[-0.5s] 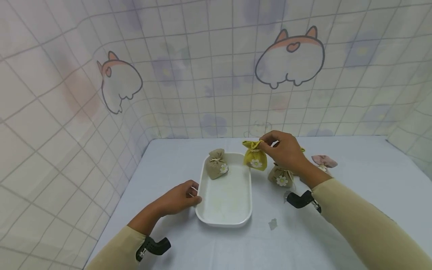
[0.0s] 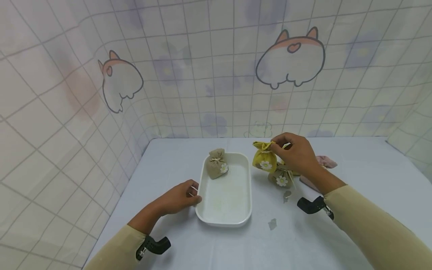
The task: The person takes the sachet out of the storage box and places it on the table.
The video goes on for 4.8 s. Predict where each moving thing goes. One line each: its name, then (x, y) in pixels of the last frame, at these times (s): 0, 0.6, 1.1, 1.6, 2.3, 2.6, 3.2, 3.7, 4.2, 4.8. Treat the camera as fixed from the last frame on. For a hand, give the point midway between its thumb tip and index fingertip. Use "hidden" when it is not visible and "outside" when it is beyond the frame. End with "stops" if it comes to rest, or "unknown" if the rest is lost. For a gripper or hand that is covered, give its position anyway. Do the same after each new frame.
yellow sachet with white flower: (265, 158) (274, 154) (286, 159) (297, 162) (312, 166) (319, 169) (313, 183) stops
right hand: (269, 145) (280, 141) (296, 143) (311, 148) (324, 153) (327, 154) (321, 156) (300, 151) (272, 150) (250, 149)

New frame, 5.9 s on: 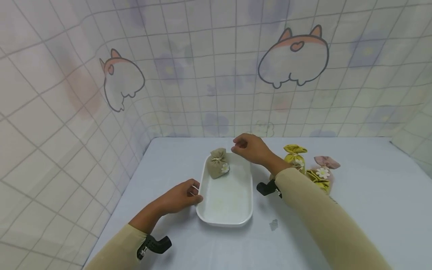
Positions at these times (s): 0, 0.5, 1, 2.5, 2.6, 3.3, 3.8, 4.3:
beige sachet with white flower: (218, 165) (218, 165) (218, 165) (230, 159) (233, 158) (246, 160) (261, 166) (280, 176)
right hand: (232, 146) (226, 148) (223, 150) (231, 145) (233, 145) (248, 146) (263, 151) (283, 162)

